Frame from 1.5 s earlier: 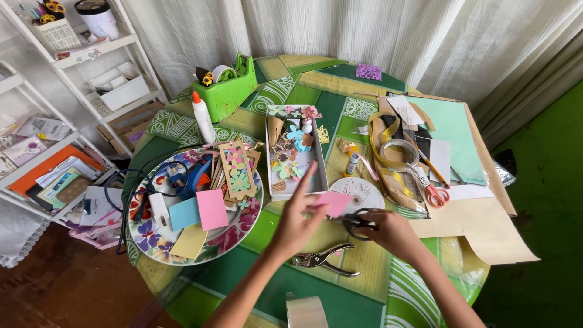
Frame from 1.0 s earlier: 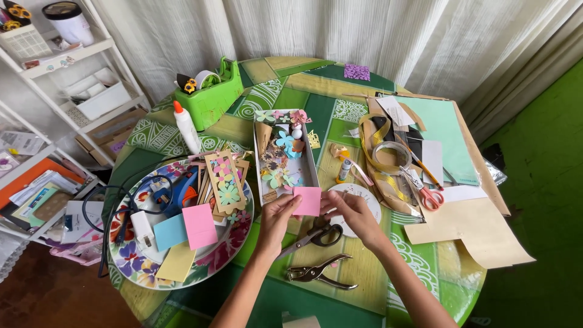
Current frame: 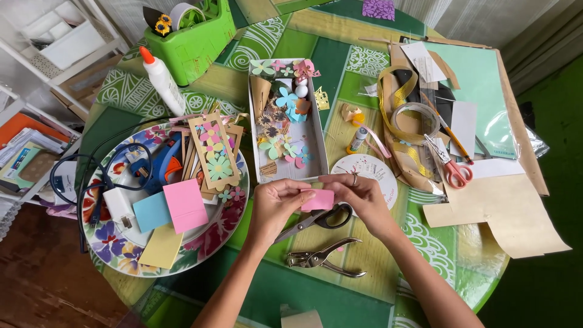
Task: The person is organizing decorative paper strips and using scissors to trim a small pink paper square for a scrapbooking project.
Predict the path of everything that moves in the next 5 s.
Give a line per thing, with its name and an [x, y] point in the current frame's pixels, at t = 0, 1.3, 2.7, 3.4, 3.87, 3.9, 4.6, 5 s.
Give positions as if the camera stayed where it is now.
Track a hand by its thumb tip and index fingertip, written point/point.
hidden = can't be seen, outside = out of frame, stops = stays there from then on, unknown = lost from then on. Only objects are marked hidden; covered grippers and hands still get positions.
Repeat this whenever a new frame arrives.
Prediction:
left hand: [314, 193]/[311, 185] [318, 188]/[321, 190] [325, 200]/[323, 189] [318, 195]/[322, 194] [316, 194]/[322, 193] [316, 194]/[321, 193] [323, 196]/[323, 191] [321, 196]/[323, 195]
right hand: [334, 186]/[322, 182] [324, 197]/[324, 196] [325, 200]/[324, 197] [334, 196]/[323, 200] [332, 197]/[330, 205] [332, 197]/[326, 201] [326, 194]/[320, 189] [324, 197]/[319, 190]

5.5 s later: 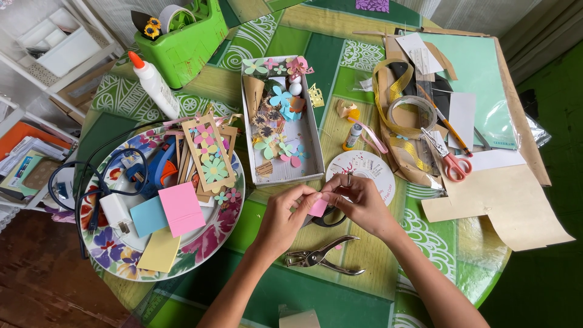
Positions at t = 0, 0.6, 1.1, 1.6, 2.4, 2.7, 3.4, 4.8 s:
small pink paper square: [318, 206] [318, 179] [274, 160] [246, 162] [316, 186] [332, 186] [323, 189] [318, 189]
black-handled scissors: [314, 219] [314, 219] [300, 222] [301, 210] [341, 187] [371, 178] [361, 178] [351, 178]
left hand: [319, 195]/[322, 203] [301, 185]/[307, 201] [273, 178]/[281, 182] [250, 175]/[255, 177] [308, 194]/[303, 198] [327, 203]/[321, 195] [322, 201]/[321, 202] [316, 201]/[316, 201]
right hand: [322, 197]/[320, 196] [331, 185]/[325, 187] [324, 217]/[326, 215] [330, 213]/[313, 193] [330, 222]/[323, 184] [336, 191]/[347, 180] [328, 195]/[342, 179] [323, 199]/[333, 180]

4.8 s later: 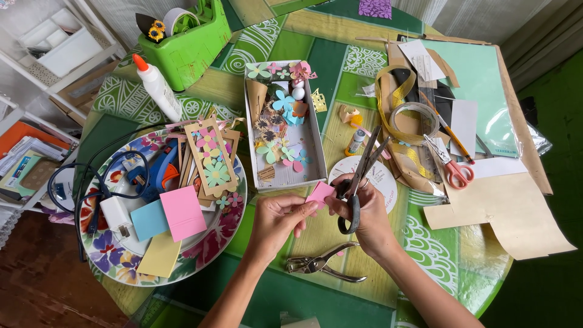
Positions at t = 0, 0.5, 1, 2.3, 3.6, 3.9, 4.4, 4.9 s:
small pink paper square: [320, 194] [322, 189] [325, 188] [287, 180] [292, 176] [291, 179] [290, 182] [295, 182]
black-handled scissors: [355, 184] [366, 185] [371, 184] [302, 216] [306, 211] stops
left hand: [318, 206]/[318, 206] [319, 200]/[321, 198] [326, 205]/[327, 204] [290, 200]/[293, 199] [293, 204]/[296, 197] [289, 200]/[294, 198] [284, 200]/[289, 200] [289, 198]/[292, 202]
right hand: [325, 204]/[335, 185] [323, 202]/[337, 185] [326, 200]/[338, 184] [302, 246]/[288, 220] stops

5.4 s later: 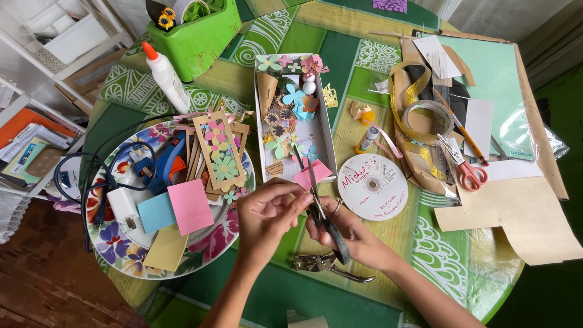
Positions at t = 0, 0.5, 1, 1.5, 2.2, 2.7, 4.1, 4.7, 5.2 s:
small pink paper square: [310, 176] [310, 183] [320, 179] [310, 196] [319, 189] [320, 186] [312, 199] [322, 188] [319, 191]
left hand: [308, 201]/[308, 195] [302, 195]/[305, 200] [317, 197]/[316, 189] [297, 200]/[300, 198] [306, 196]/[311, 195] [314, 203]/[313, 200] [299, 210]/[301, 211] [312, 200]/[316, 188] [308, 197]/[310, 189]
right hand: [321, 236]/[305, 214] [321, 236]/[303, 211] [320, 237]/[304, 210] [322, 244]/[305, 216] [325, 236]/[305, 212] [328, 239]/[307, 215] [326, 248]/[309, 223] [317, 236]/[305, 207] [318, 240]/[303, 205]

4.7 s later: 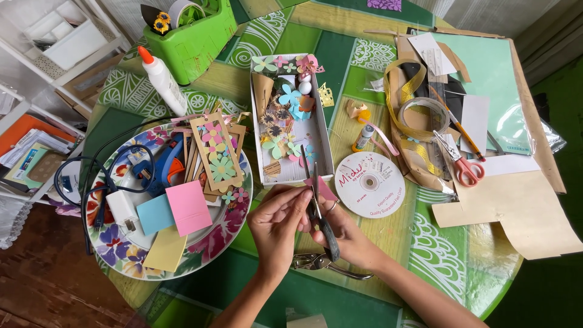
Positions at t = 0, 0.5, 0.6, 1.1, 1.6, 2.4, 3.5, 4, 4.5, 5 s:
small pink paper square: [316, 187] [313, 189] [313, 189] [311, 191] [312, 188] [313, 190] [306, 192] [310, 193] [302, 197] [307, 186]
left hand: [306, 198]/[310, 187] [302, 196]/[304, 188] [301, 194]/[303, 190] [297, 193]/[302, 196] [304, 199]/[304, 192] [304, 196]/[307, 192] [299, 196]/[298, 193] [301, 194]/[302, 193] [290, 201]/[293, 201] [302, 190]/[305, 185]
right hand: [312, 235]/[301, 206] [313, 238]/[298, 204] [313, 238]/[298, 198] [318, 238]/[299, 208] [319, 240]/[301, 211] [316, 235]/[300, 210] [316, 238]/[304, 214] [315, 243]/[302, 213] [314, 243]/[301, 220] [314, 237]/[302, 208]

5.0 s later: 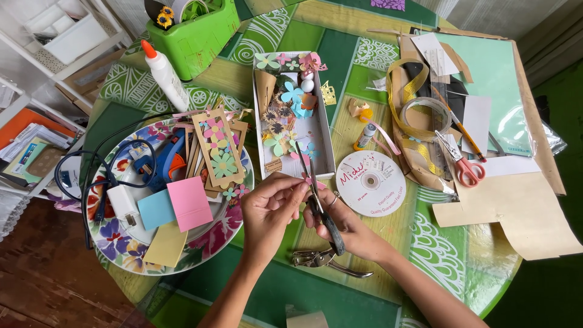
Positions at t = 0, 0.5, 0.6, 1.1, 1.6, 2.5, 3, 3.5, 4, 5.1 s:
small pink paper square: [311, 183] [308, 187] [307, 187] [304, 192] [302, 192] [313, 196] [320, 190] [326, 204] [329, 208] [329, 202]
black-handled scissors: [316, 197] [312, 198] [312, 198] [313, 202] [313, 202] [363, 178] [359, 194] [369, 184] [367, 187] [371, 169]
left hand: [305, 187]/[308, 182] [301, 187]/[305, 188] [300, 188]/[304, 189] [297, 195]/[302, 193] [296, 196]/[300, 195] [312, 204]/[316, 198] [325, 203]/[327, 197] [327, 206]/[332, 202] [328, 208]/[330, 206] [326, 203]/[330, 200]
right hand: [316, 234]/[304, 206] [317, 231]/[302, 207] [318, 231]/[302, 208] [323, 235]/[306, 214] [322, 234]/[307, 214] [331, 212]/[340, 176] [326, 207]/[339, 183] [328, 211]/[340, 184] [328, 214]/[339, 185] [338, 203]/[343, 177]

